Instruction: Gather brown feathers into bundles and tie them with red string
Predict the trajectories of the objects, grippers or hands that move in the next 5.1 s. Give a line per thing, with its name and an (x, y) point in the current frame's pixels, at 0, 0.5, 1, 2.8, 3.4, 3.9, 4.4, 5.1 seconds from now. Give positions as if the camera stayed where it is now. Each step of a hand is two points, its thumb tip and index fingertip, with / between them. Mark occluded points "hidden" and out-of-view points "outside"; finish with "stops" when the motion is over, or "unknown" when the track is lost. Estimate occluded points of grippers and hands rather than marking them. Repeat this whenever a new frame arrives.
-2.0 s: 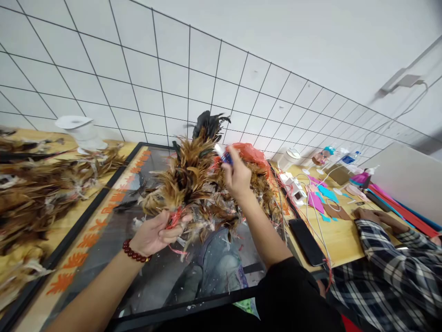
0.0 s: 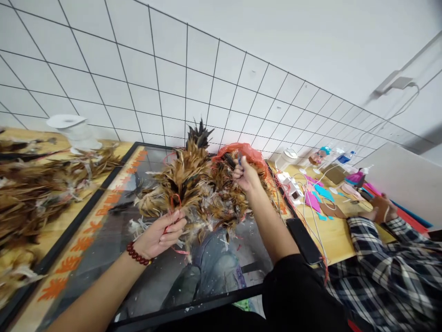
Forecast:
brown and black feather bundle with red string: (186, 172) (176, 160) (175, 162) (208, 169) (171, 159) (187, 161) (194, 162) (204, 138)
blue-handled thread snips: (240, 161) (215, 177) (174, 201) hidden (172, 199) (230, 157) (218, 164) (208, 171)
left hand: (180, 213)/(177, 221) (173, 203)/(169, 216) (173, 206)/(169, 211) (185, 209)/(179, 214) (168, 201)/(163, 206) (171, 203)/(165, 207) unknown

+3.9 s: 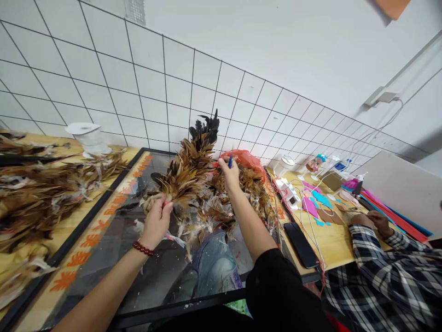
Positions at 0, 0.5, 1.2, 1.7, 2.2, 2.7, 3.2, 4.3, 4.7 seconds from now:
brown and black feather bundle with red string: (190, 165) (197, 167) (206, 145) (200, 165) (205, 170) (202, 170) (201, 166) (206, 171) (203, 168)
blue-handled thread snips: (230, 162) (219, 168) (210, 175) (202, 180) (247, 155) (234, 157) (210, 189) (231, 174) (217, 180)
right hand: (222, 157)/(224, 156) (211, 163)/(213, 168) (194, 175)/(190, 163) (212, 182)/(208, 170) (245, 159)/(243, 150) (234, 169)/(233, 159) (217, 198)/(216, 190) (232, 183)/(229, 177) (220, 189)/(217, 184)

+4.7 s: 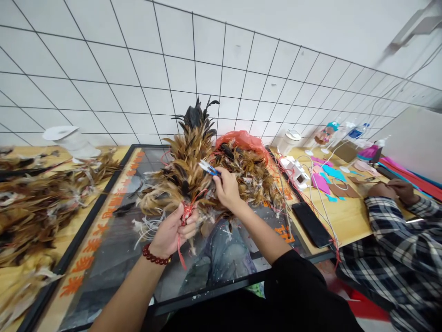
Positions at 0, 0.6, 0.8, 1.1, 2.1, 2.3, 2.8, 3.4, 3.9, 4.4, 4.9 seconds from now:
brown and black feather bundle with red string: (191, 159) (190, 160) (190, 163) (198, 160) (205, 158) (192, 160) (193, 168) (199, 164) (189, 155) (189, 165) (194, 166)
blue-handled thread snips: (210, 170) (211, 172) (194, 200) (217, 152) (213, 165) (245, 143) (207, 155) (209, 164) (196, 205) (218, 183) (230, 136)
left hand: (187, 203)/(192, 217) (187, 202)/(190, 220) (190, 203)/(193, 215) (192, 207)/(192, 216) (192, 209)/(190, 223) (187, 208)/(192, 217) (186, 208)/(194, 219) (189, 206)/(190, 223) (187, 206)/(195, 218) (190, 210)/(195, 215) (186, 215)/(179, 233)
right hand: (214, 179)/(212, 173) (214, 182)/(212, 175) (201, 201)/(199, 192) (222, 164)/(220, 156) (218, 170)/(217, 163) (241, 153)/(240, 145) (213, 161)/(212, 156) (212, 169)/(212, 162) (204, 206)/(202, 199) (221, 183)/(218, 173) (231, 148)/(229, 137)

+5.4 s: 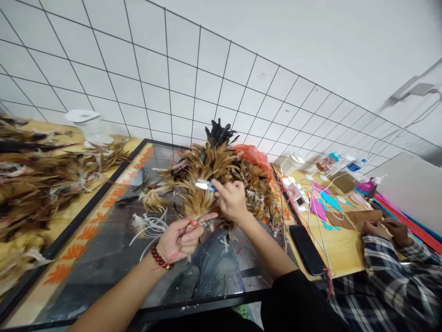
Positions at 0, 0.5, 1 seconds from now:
brown and black feather bundle with red string: (208, 172) (213, 168) (200, 151)
blue-handled thread snips: (207, 186) (207, 192) (190, 211)
left hand: (195, 220)/(204, 223) (200, 210)/(199, 229) (188, 206)/(184, 210)
right hand: (217, 191)/(212, 181) (216, 194)/(209, 184) (199, 219)/(195, 207)

